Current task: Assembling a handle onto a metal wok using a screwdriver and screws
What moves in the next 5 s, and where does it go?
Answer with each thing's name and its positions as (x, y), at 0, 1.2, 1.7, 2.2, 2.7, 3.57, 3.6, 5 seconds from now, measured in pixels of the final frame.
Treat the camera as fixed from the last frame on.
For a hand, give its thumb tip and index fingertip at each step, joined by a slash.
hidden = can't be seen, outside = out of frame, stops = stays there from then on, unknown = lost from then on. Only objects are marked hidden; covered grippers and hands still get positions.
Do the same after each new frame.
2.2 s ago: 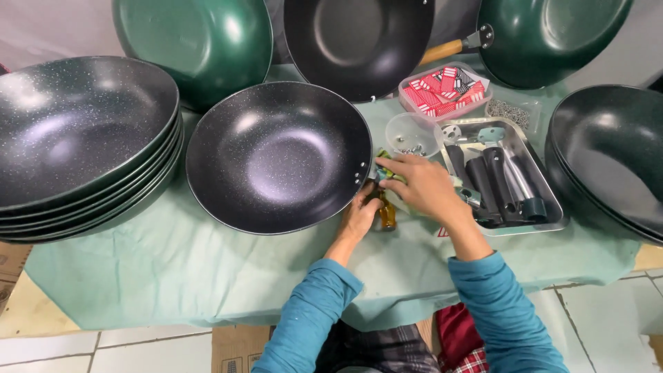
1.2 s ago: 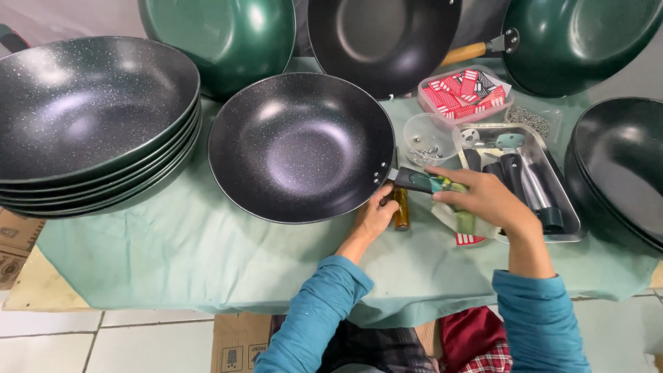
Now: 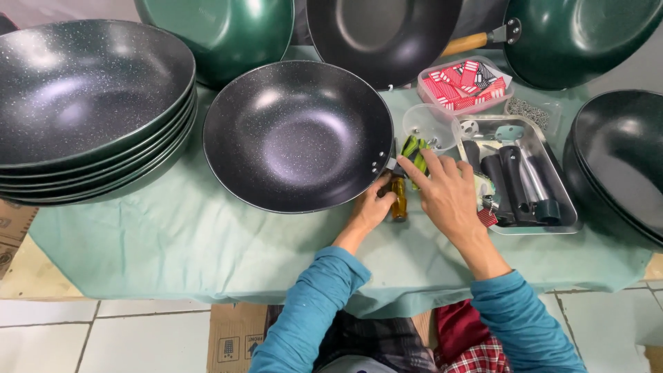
green patterned cloth: (421, 164) (449, 175) (444, 168) (392, 154) (432, 189) (436, 187) (433, 184) (411, 164)
left hand: (395, 193)/(394, 174) (461, 210)/(456, 201) (403, 187)/(401, 176) (399, 197)/(399, 175) (400, 208)/(399, 176) (397, 207)/(398, 171) stops
right hand: (428, 177)/(400, 156) (455, 202)/(438, 171) (429, 186)/(429, 157) (375, 161)/(383, 141) (414, 170)/(421, 159) (424, 184)/(432, 164) (420, 182)/(427, 164) (409, 188)/(398, 166)

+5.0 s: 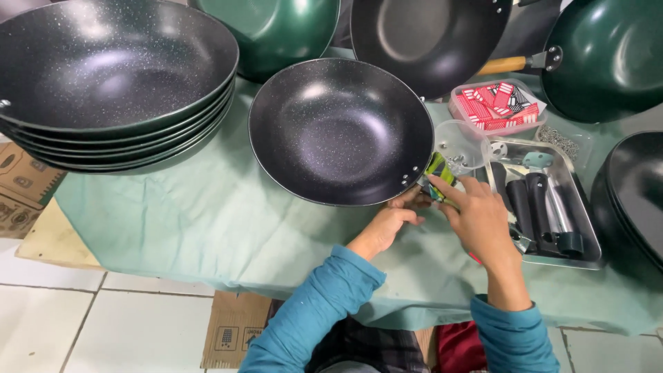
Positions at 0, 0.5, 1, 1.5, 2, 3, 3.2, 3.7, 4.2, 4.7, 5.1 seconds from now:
green wok with speckled interior and dark handle: (342, 132) (345, 139) (349, 143) (351, 146) (395, 148) (346, 102) (341, 106) (339, 114) (341, 118) (350, 115) (373, 107)
green patterned cloth: (441, 180) (450, 176) (442, 208) (453, 211) (435, 220) stops
left hand: (422, 222)/(430, 182) (429, 234)/(432, 186) (392, 232)/(390, 203) (400, 210)/(399, 215) (451, 165)/(442, 165) (260, 141)/(279, 155) (253, 155)/(274, 168) (251, 167)/(272, 184) (245, 142)/(244, 130) (230, 84)/(243, 105) (260, 88)/(273, 105)
right hand: (441, 205)/(433, 181) (452, 205)/(445, 182) (459, 236)/(438, 217) (422, 228)/(435, 201) (435, 187)/(436, 173) (448, 115)/(454, 92) (427, 52)/(425, 47) (410, 39)/(404, 66) (417, 56)/(415, 65) (454, 59)/(446, 61) (476, 141)/(475, 131)

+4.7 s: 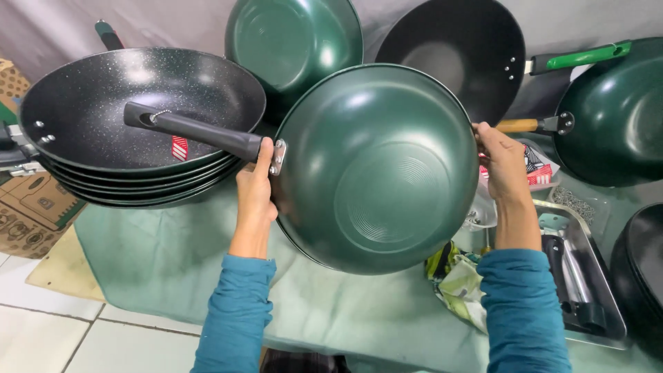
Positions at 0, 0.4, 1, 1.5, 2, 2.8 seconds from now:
green wok with speckled interior and dark handle: (376, 169) (399, 163) (416, 151) (412, 146) stops
green patterned cloth: (457, 283) (457, 283) (457, 283) (451, 279) (502, 265) (335, 133)
left hand: (270, 137)/(277, 155) (297, 142)/(306, 157) (322, 142)/(332, 155) (322, 141)/(337, 153) (317, 146)/(333, 154) (296, 171)/(314, 180)
right hand: (480, 126)/(471, 127) (497, 200)/(496, 189) (506, 192)/(504, 175) (450, 300)/(441, 264) (510, 262)/(511, 229) (311, 164)/(321, 156)

